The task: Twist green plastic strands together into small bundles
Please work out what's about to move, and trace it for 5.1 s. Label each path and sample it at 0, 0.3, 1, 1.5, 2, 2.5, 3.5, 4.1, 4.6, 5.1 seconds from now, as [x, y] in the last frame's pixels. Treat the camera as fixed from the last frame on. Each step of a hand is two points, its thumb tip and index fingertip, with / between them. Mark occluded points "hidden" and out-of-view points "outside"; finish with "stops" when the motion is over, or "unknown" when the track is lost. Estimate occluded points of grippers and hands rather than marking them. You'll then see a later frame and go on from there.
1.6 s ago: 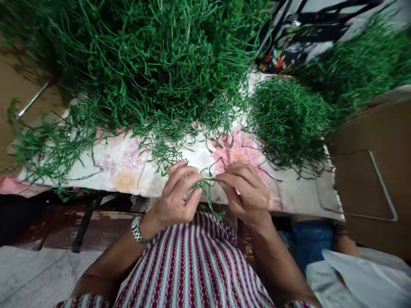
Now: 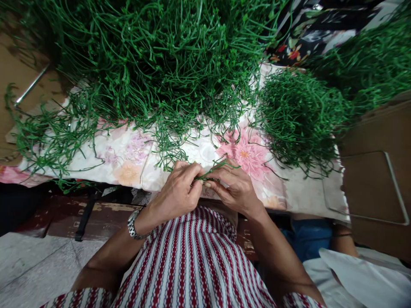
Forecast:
small bundle of green plastic strands: [209, 173] [208, 174] [204, 192] [206, 192] [217, 181] [202, 162] [204, 165] [231, 165] hidden hidden
small bundle of green plastic strands: hidden hidden hidden hidden hidden hidden hidden [187, 149] [184, 157] [191, 160]
left hand: [197, 179]/[202, 183] [205, 183]/[202, 186] [187, 193]/[186, 204] [183, 195]/[183, 208] [190, 178]/[184, 187] [203, 168]/[198, 175] [208, 148]/[198, 156] [194, 126]/[187, 137] [186, 148]/[190, 152] [188, 159]/[191, 160]
right hand: [206, 182]/[205, 178] [210, 181]/[208, 183] [213, 198]/[211, 205] [215, 199]/[213, 209] [244, 185]/[239, 190] [196, 176]/[200, 177] [204, 169]/[212, 184] [227, 167]/[220, 169] unknown

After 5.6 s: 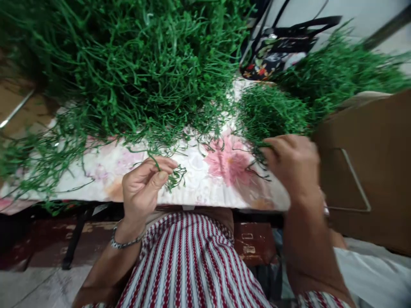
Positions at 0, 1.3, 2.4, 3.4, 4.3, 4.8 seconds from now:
small bundle of green plastic strands: [172, 175] [180, 179] [172, 181] [175, 178] [187, 177] [185, 190]
left hand: [165, 172]/[169, 173] [177, 181]/[178, 185] [167, 181]/[166, 184] [172, 184]/[172, 186] [179, 189]/[180, 194] [182, 210]/[175, 219]
right hand: [261, 151]/[262, 146] [192, 182]/[186, 180] [183, 183]/[175, 177] [175, 186]/[173, 180] [183, 190]/[180, 187] [185, 212]/[200, 215]

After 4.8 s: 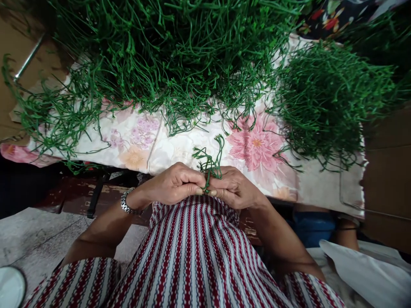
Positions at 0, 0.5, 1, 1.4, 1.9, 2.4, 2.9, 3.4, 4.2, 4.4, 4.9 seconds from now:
small bundle of green plastic strands: [209, 169] [209, 183] [214, 159] [212, 158] [225, 176] [216, 163] [216, 161] [200, 161] [208, 152] [212, 154] [211, 155]
left hand: [204, 188]/[195, 196] [199, 204]/[190, 214] [202, 174]/[200, 181] [199, 177]/[196, 185] [205, 195]/[198, 201] [203, 178]/[196, 183] [202, 177]/[197, 186] [205, 153]/[198, 158] [205, 151]/[200, 157] [204, 158]/[200, 163] [208, 170]/[202, 172]
right hand: [209, 191]/[223, 197] [215, 205]/[220, 217] [211, 179]/[207, 177] [206, 181]/[210, 182] [211, 196]/[221, 196] [216, 176]/[215, 182] [205, 184]/[212, 192] [231, 167]/[225, 175] [206, 165]/[205, 168] [205, 168]/[209, 176] [209, 176]/[210, 180]

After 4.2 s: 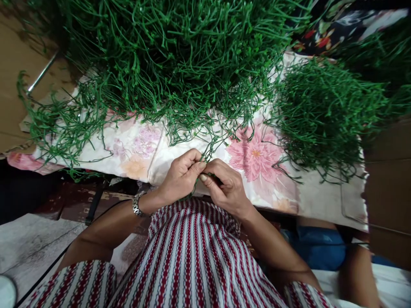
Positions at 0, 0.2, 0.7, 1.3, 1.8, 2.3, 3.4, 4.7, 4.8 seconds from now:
small bundle of green plastic strands: [207, 164] [210, 165] [209, 167] [211, 174] [214, 183] [199, 172] [207, 164] [270, 154] [252, 162]
left hand: [204, 163]/[198, 169] [202, 169]/[199, 175] [206, 182]/[200, 184] [203, 206]/[195, 206] [200, 207]/[192, 209] [205, 170]/[203, 175] [206, 148]/[201, 153] [202, 184]/[205, 190] [204, 189]/[205, 196]
right hand: [204, 176]/[203, 179] [203, 180]/[207, 187] [207, 188]/[209, 192] [207, 206]/[210, 209] [220, 217]/[221, 220] [200, 176]/[203, 181] [204, 168]/[197, 164] [255, 156]/[247, 149] [235, 166]/[230, 148]

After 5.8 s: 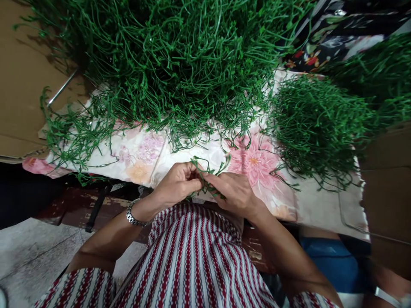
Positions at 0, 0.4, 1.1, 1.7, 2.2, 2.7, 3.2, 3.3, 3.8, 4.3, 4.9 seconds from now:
small bundle of green plastic strands: [208, 180] [209, 179] [216, 184] [213, 189] [214, 188] [206, 200] [210, 199] [212, 193] [215, 190] [212, 216] [232, 172]
left hand: [202, 183]/[202, 179] [199, 182]/[201, 182] [200, 173]/[193, 168] [206, 178]/[205, 180] [206, 182]/[205, 183] [203, 191]/[203, 189] [204, 196]/[204, 195] [200, 192]/[204, 196] [204, 189]/[208, 195] [192, 205]/[191, 218] [206, 169]/[207, 173]
right hand: [215, 187]/[205, 176] [214, 189]/[202, 180] [214, 187]/[208, 172] [225, 190]/[210, 181] [217, 186]/[211, 180] [216, 193]/[204, 184] [215, 194]/[212, 188] [214, 193]/[211, 189] [213, 191]/[210, 188] [220, 214]/[217, 213] [228, 165]/[223, 168]

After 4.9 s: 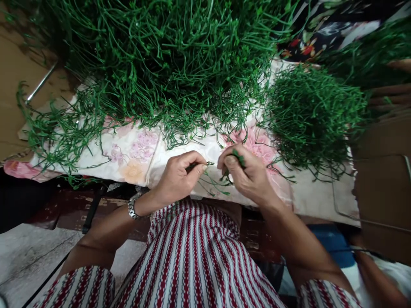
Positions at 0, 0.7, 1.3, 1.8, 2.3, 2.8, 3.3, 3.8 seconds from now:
small bundle of green plastic strands: [230, 168] [213, 179] [213, 201] [212, 173] [219, 189] [212, 168] [213, 174] [215, 172]
left hand: [203, 166]/[204, 170] [197, 176]/[200, 178] [199, 203]/[184, 203] [199, 172]/[192, 181] [204, 188]/[197, 194] [204, 164]/[199, 168] [205, 160]/[198, 166] [208, 157]/[202, 165]
right hand: [225, 160]/[221, 165] [217, 179]/[211, 182] [214, 195]/[215, 203] [203, 175]/[203, 171] [213, 199]/[213, 201] [204, 166]/[200, 164] [201, 176]/[203, 180] [205, 171]/[204, 175]

